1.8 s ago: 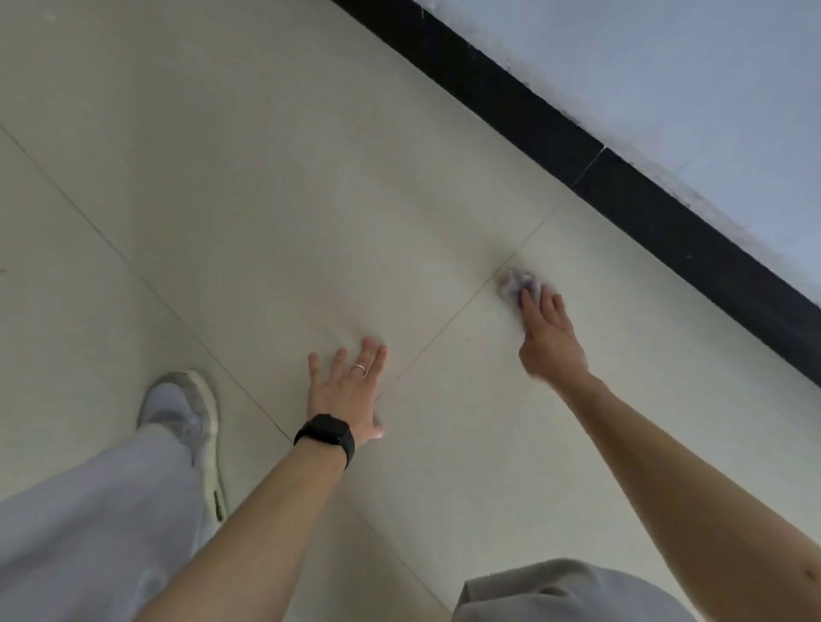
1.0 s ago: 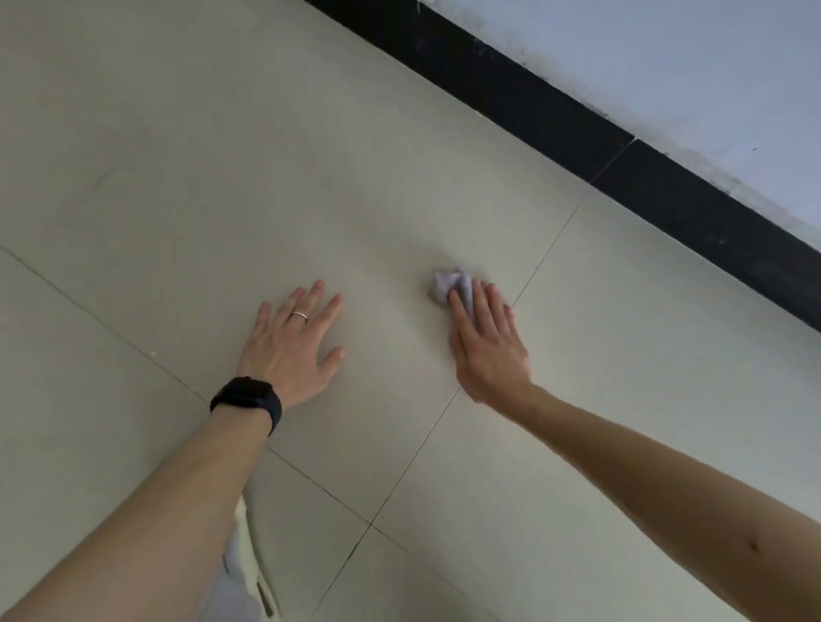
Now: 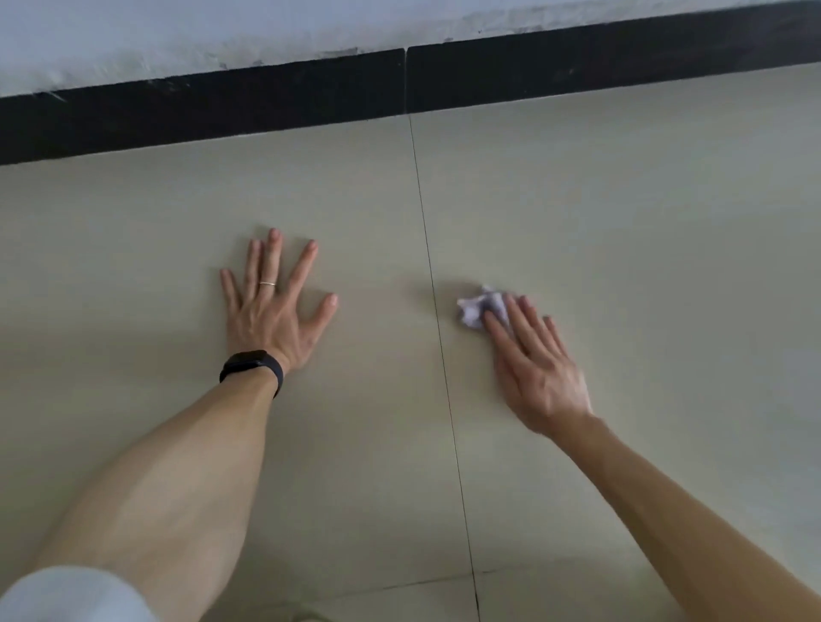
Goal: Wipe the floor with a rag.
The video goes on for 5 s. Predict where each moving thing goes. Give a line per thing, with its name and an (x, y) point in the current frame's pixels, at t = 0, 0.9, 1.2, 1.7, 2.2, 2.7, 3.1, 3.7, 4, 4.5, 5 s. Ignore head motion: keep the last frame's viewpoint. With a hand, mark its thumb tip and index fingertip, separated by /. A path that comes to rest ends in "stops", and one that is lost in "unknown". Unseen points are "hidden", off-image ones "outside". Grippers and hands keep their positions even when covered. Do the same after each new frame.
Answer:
small gray rag: (484, 308) (524, 261) (386, 435) (448, 117) (579, 293) (488, 313) (312, 525) (225, 449) (223, 383) (372, 132) (199, 148)
left hand: (328, 297)/(307, 245) (324, 297)/(306, 245) (325, 297)/(308, 245) (326, 297)/(307, 243) (322, 296)/(307, 244) (313, 309)/(306, 268) (266, 450)/(257, 408) (184, 518)/(182, 473) (161, 418)/(144, 377) (145, 329)/(116, 284) (152, 327)/(121, 282)
right hand: (502, 352)/(494, 310) (523, 323)/(527, 269) (436, 472)/(394, 431) (434, 162)/(455, 122) (602, 354)/(581, 294) (510, 381)/(496, 317) (369, 508)/(312, 509) (289, 443)/(228, 440) (278, 418)/(228, 383) (345, 181)/(379, 136) (245, 201)/(212, 140)

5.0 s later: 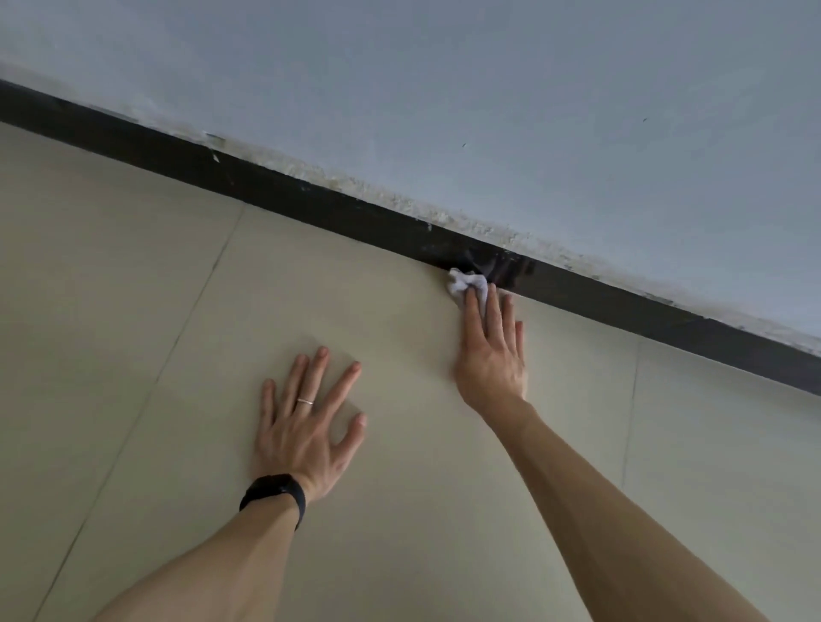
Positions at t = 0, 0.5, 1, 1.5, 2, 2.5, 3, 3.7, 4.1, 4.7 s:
small gray rag: (470, 287) (371, 319) (377, 461) outside outside outside outside outside outside (104, 207)
left hand: (355, 417)/(348, 363) (357, 416)/(350, 363) (335, 407)/(335, 358) (295, 563)/(284, 508) outside outside outside outside outside (17, 393)/outside
right hand: (483, 343)/(486, 288) (411, 362)/(383, 315) (430, 499)/(383, 463) outside outside outside outside outside outside (125, 255)/(124, 208)

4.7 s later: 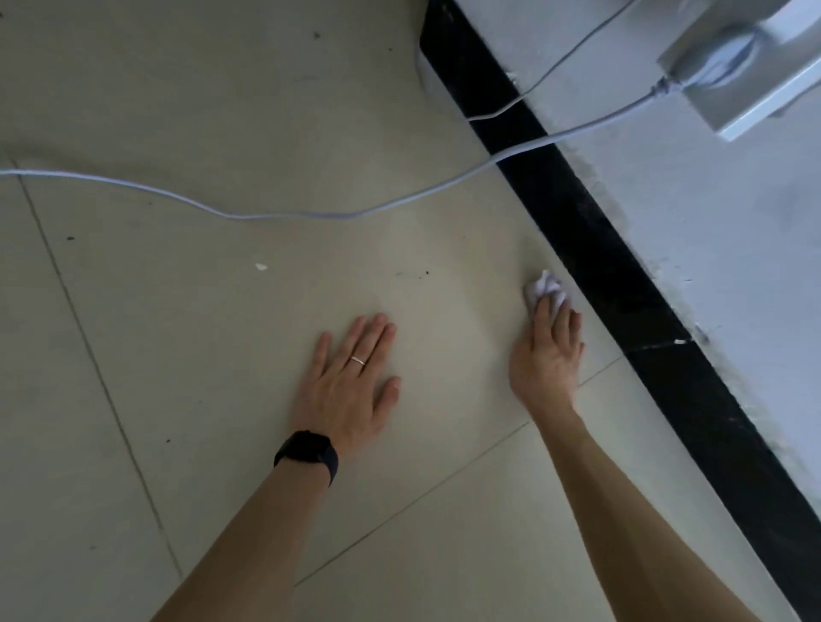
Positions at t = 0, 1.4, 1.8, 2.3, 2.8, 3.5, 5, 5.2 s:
small gray rag: (546, 294) (327, 415) (481, 440) (648, 573) (770, 588) outside outside outside
left hand: (391, 378)/(384, 326) (194, 562)/(197, 499) (297, 538)/(304, 475) (559, 542)/(576, 493) (573, 528)/(600, 486) (566, 528)/(594, 485) outside outside
right hand: (534, 339)/(551, 300) (355, 486)/(338, 417) (505, 514)/(487, 441) outside/(652, 578) (704, 608)/(761, 585) outside outside outside

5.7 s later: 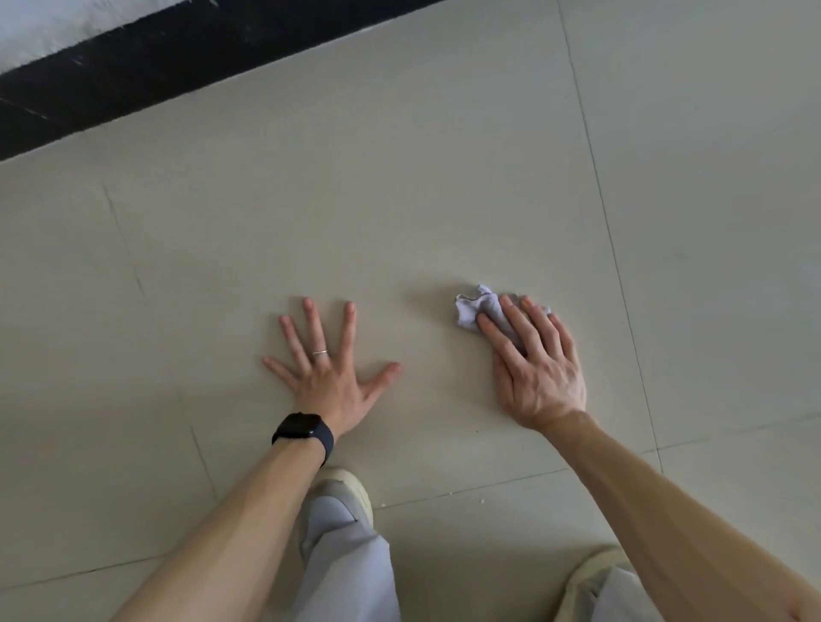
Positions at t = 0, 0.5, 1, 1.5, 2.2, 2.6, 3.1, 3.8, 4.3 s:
small gray rag: (485, 310) (523, 459) hidden hidden hidden hidden hidden hidden hidden
left hand: (398, 363)/(345, 303) (447, 486)/(433, 399) unknown
right hand: (503, 350)/(490, 312) (571, 529)/(526, 457) unknown

